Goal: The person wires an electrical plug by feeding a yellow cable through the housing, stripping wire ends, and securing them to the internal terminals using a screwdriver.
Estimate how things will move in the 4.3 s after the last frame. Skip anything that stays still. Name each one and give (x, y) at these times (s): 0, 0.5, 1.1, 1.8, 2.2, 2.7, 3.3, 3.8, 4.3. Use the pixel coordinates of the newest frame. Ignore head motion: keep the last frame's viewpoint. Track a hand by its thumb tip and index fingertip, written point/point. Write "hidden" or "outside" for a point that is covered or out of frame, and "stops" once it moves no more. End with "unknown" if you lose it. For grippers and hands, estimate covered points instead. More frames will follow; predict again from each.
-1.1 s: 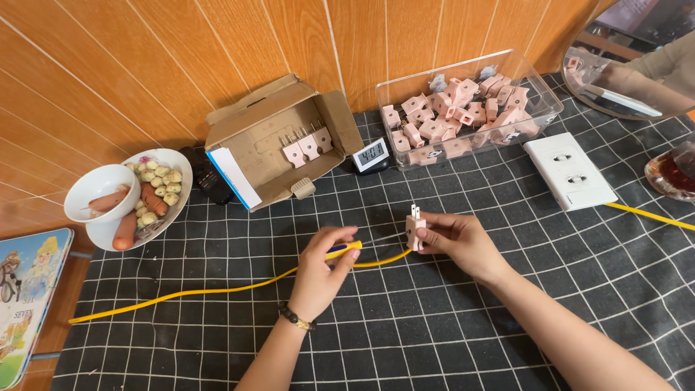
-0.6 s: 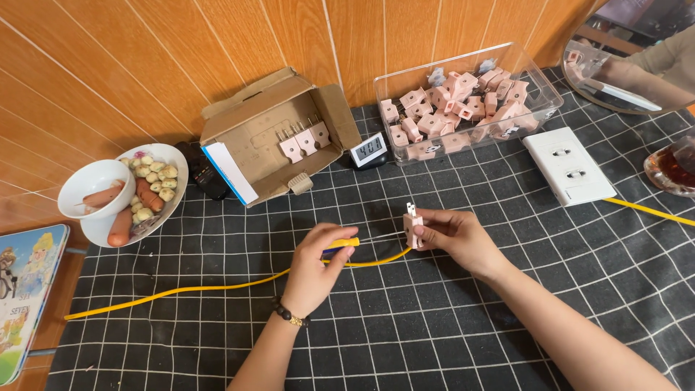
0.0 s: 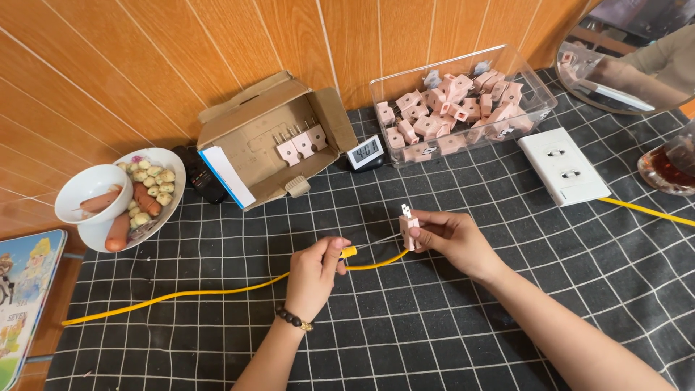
yellow and blue screwdriver: (350, 251) (352, 248) (349, 250) (351, 247) (350, 255) (365, 283) (375, 300) stops
pink plug housing: (409, 231) (411, 231) (409, 233) (411, 231) (412, 234) (410, 241) (454, 208) (448, 202) (448, 206)
left hand: (340, 243)/(349, 241) (353, 249)/(354, 233) (341, 245)/(349, 243) (351, 254)/(354, 239) (343, 247)/(348, 253) (366, 283)/(369, 270) (380, 287)/(376, 284) stops
right hand: (408, 235)/(404, 213) (409, 233)/(406, 212) (409, 235)/(404, 215) (410, 233)/(401, 219) (408, 234)/(404, 221) (407, 234)/(401, 229) (440, 195)/(440, 194) (436, 204)/(440, 193) (436, 216)/(438, 199)

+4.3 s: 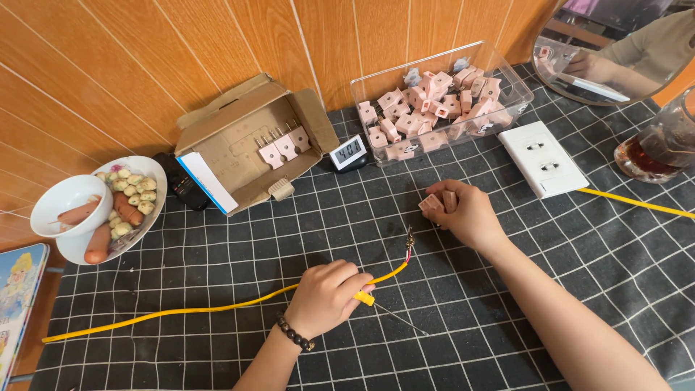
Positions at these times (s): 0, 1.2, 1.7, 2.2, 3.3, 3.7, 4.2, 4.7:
pink plug housing: (437, 203) (436, 198) (438, 196) (439, 199) (460, 189) stops
right hand: (425, 214)/(427, 197) (433, 201)/(428, 186) (434, 199)/(439, 181) (430, 204)/(436, 187) (399, 231)/(396, 215) (403, 229)/(396, 212) (406, 227)/(405, 218) (408, 227)/(404, 212)

